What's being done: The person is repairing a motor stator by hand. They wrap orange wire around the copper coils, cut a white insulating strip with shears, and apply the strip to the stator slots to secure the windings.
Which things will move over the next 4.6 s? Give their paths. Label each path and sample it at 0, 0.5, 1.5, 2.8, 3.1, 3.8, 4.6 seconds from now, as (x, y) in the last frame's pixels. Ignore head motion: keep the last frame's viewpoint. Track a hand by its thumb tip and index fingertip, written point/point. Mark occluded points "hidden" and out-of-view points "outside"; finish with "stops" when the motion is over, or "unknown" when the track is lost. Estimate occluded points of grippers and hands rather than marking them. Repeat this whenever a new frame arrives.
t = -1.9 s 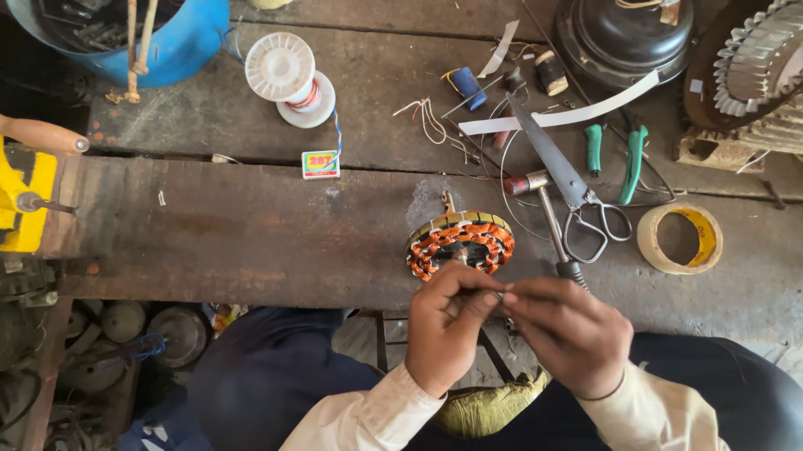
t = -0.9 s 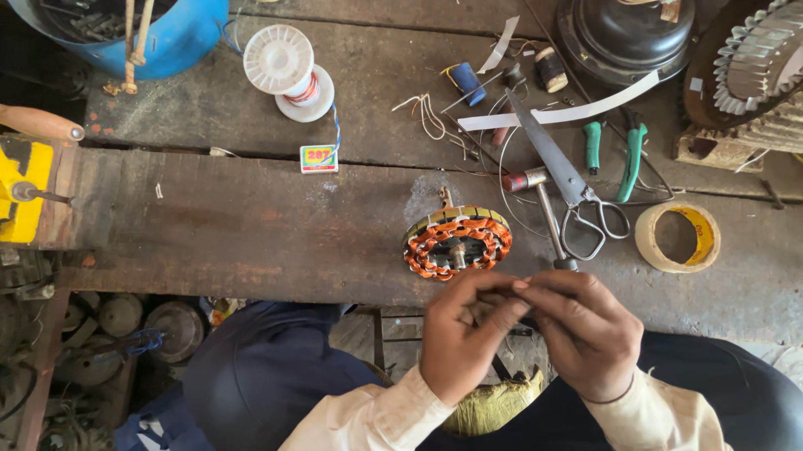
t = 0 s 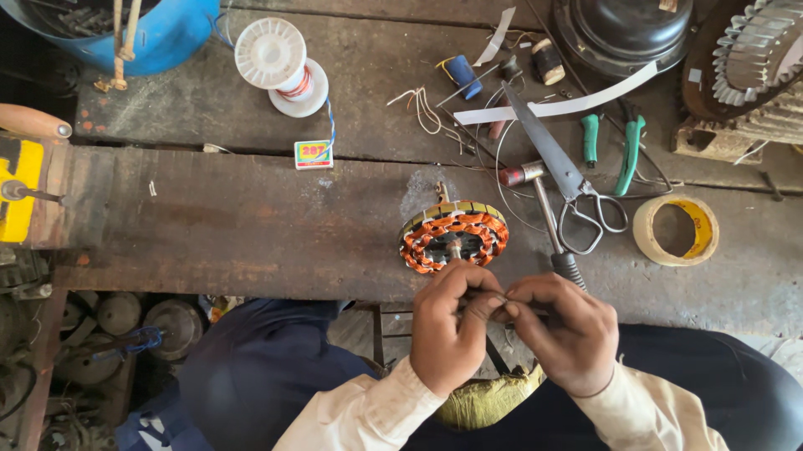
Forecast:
motor stator with copper coils and steel shaft: (453, 238) (453, 238) (409, 257) (429, 281) (431, 274) (439, 259) (442, 268)
small white insulating paper piece: (519, 284) (525, 271) (475, 301) hidden hidden hidden (464, 279)
left hand: (497, 292)/(492, 293) (457, 257)/(456, 246) (423, 263)/(407, 211) (447, 284)/(453, 256) (441, 277)/(442, 248) (445, 268)/(428, 269) (443, 276)/(431, 276)
right hand: (513, 305)/(520, 295) (527, 276)/(534, 267) (484, 307)/(488, 298) (472, 296)/(459, 281) (473, 288)/(459, 273) (470, 279)/(461, 263) (473, 282)/(475, 263)

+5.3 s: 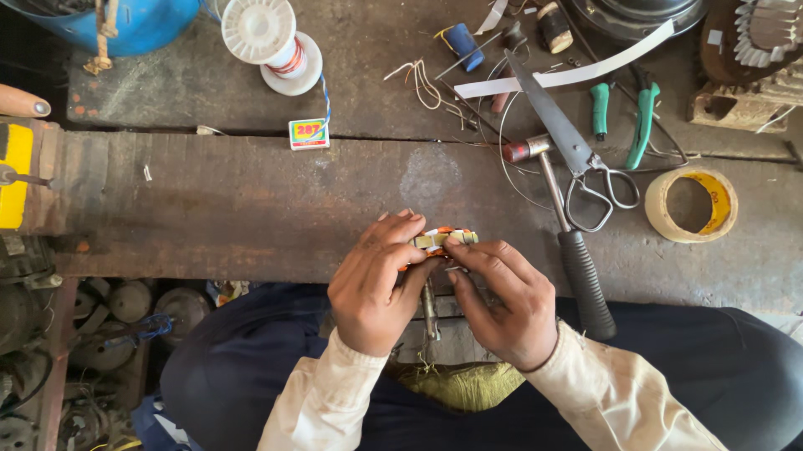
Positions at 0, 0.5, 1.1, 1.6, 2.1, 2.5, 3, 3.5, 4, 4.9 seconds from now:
motor stator with copper coils and steel shaft: (434, 244) (435, 245) (434, 241) (440, 241) (444, 256) (444, 255) (446, 256) (445, 255) (445, 254) (452, 255)
left hand: (435, 252)/(414, 251) (434, 253)/(413, 252) (435, 252)/(417, 249) (434, 254)/(426, 246) (448, 273)/(433, 275) (446, 267)/(424, 280) (449, 270)/(430, 282) (457, 271)/(433, 284) (461, 270)/(430, 286) (457, 265)/(449, 259)
right hand: (458, 273)/(454, 240) (455, 273)/(452, 242) (456, 270)/(454, 239) (463, 268)/(463, 239) (465, 274)/(470, 265) (465, 281)/(467, 271) (469, 279)/(468, 267) (479, 294)/(459, 269) (473, 292)/(461, 268) (481, 282)/(471, 260)

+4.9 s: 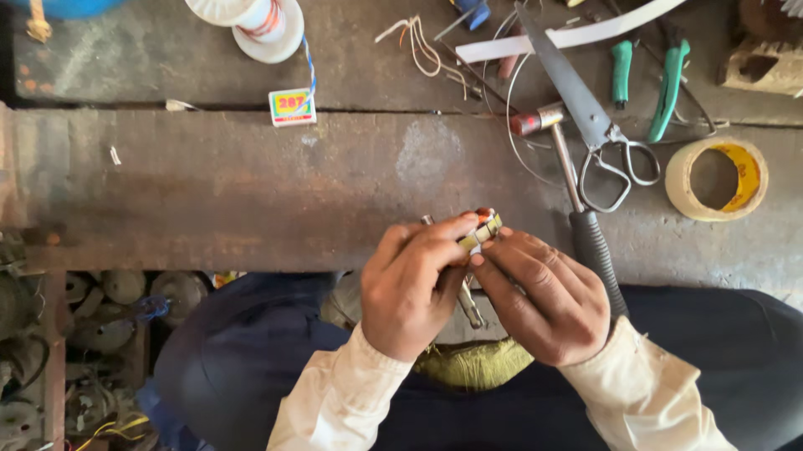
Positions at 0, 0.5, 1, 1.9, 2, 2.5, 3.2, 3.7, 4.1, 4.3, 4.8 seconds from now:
motor stator with copper coils and steel shaft: (460, 242) (458, 244) (441, 234) (434, 238) (437, 238) (443, 236) (449, 245) (450, 245) (453, 241) stops
small white insulating paper piece: (476, 249) (499, 248) (500, 245) (502, 240) (504, 236) (483, 245) (467, 261) (466, 259) (470, 252) stops
left hand: (465, 252)/(458, 248) (466, 252)/(458, 230) (454, 248)/(441, 205) (464, 250)/(439, 206) (464, 246)/(442, 207) (448, 246)/(449, 206) (450, 262)/(455, 219) (453, 265)/(459, 221) (459, 261)/(467, 216) (464, 260)/(469, 215) (466, 258)/(478, 212)
right hand: (493, 271)/(482, 249) (511, 254)/(513, 249) (486, 249)/(472, 230) (520, 243)/(514, 228) (519, 241)/(518, 227) (495, 245)/(507, 239) (474, 271)/(480, 262) (477, 269)/(480, 261) (487, 263)/(475, 252) (488, 266)/(478, 253) (481, 261)/(476, 245)

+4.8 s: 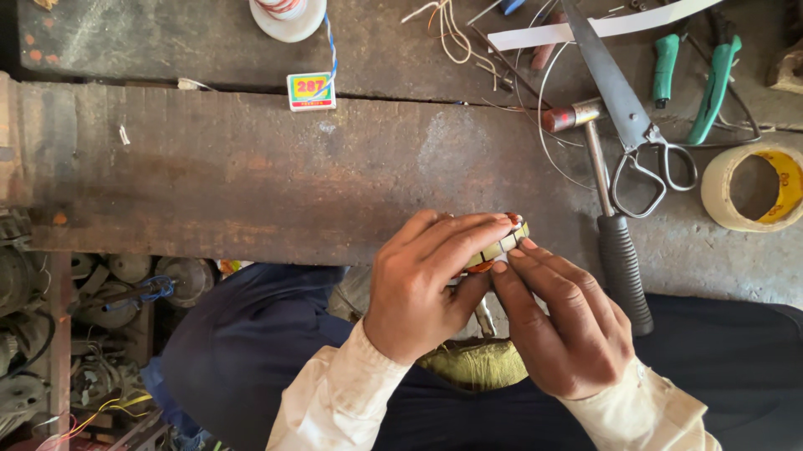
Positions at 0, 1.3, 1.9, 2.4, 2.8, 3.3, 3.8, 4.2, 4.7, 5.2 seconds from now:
small white insulating paper piece: (501, 258) (503, 248) (512, 246) (490, 248) (489, 253) (491, 256) (488, 258) (490, 259) (489, 257) (496, 253)
left hand: (490, 267)/(508, 221) (492, 259)/(511, 219) (498, 259)/(516, 215) (476, 259)/(496, 211) (490, 273)/(495, 214) (491, 269)/(498, 217) (496, 272)/(501, 216) (499, 273)/(500, 216) (497, 267)/(498, 217) (497, 266)/(504, 215)
right hand: (506, 272)/(503, 256) (521, 266)/(511, 249) (511, 258)/(512, 246) (505, 262)/(511, 253) (501, 256)/(512, 248) (500, 261)/(512, 253) (497, 269)/(508, 256) (496, 266)/(510, 253) (497, 264)/(510, 253) (509, 264)/(510, 256)

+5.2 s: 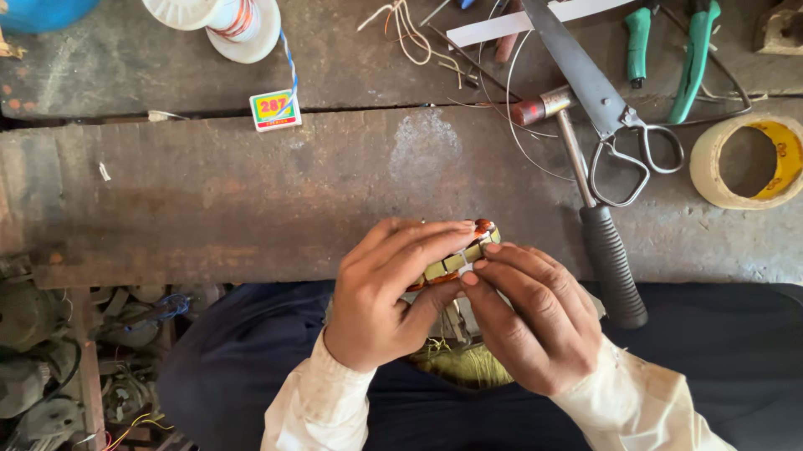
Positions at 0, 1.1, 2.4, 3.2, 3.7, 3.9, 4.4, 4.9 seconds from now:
motor stator with copper coils and steel shaft: (452, 259) (451, 262) (455, 254) (439, 263) (439, 261) (440, 259) (441, 261) (429, 266)
left hand: (469, 282)/(467, 233) (473, 295)/(468, 230) (468, 277)/(468, 224) (469, 285)/(450, 238) (464, 280)/(450, 242) (469, 282)/(455, 242) (469, 291)/(462, 239) (462, 299)/(445, 252)
right hand: (483, 278)/(478, 274) (486, 278)/(499, 275) (488, 273)/(478, 266) (469, 275)/(481, 239) (464, 279)/(474, 247) (467, 275)/(476, 249) (469, 280)/(480, 247) (456, 289)/(469, 240)

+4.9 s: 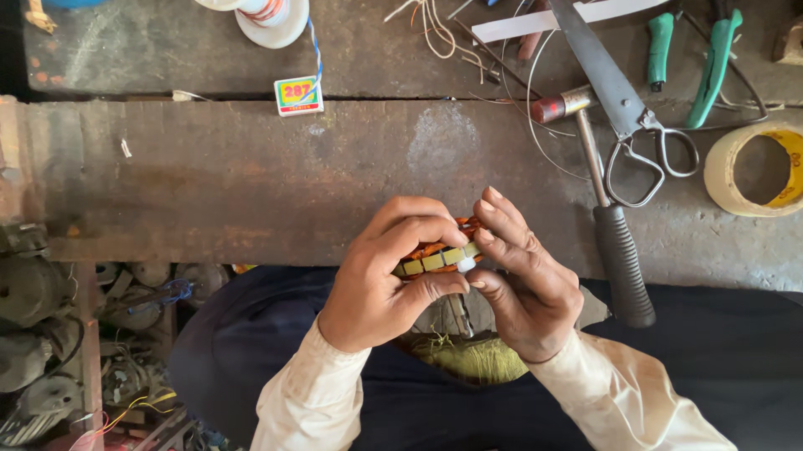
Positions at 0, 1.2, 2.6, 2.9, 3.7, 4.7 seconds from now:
small white insulating paper piece: (465, 264) (469, 261) (474, 258) (474, 257) (480, 254) (474, 241)
left hand: (472, 287)/(458, 241) (478, 287)/(460, 239) (479, 294)/(455, 246) (480, 292)/(455, 245) (484, 286)/(460, 243) (479, 277)/(450, 222)
right hand: (465, 279)/(480, 232) (469, 272)/(482, 243) (478, 276)/(482, 247) (477, 275)/(481, 246) (479, 277)/(491, 254) (478, 276)/(480, 232)

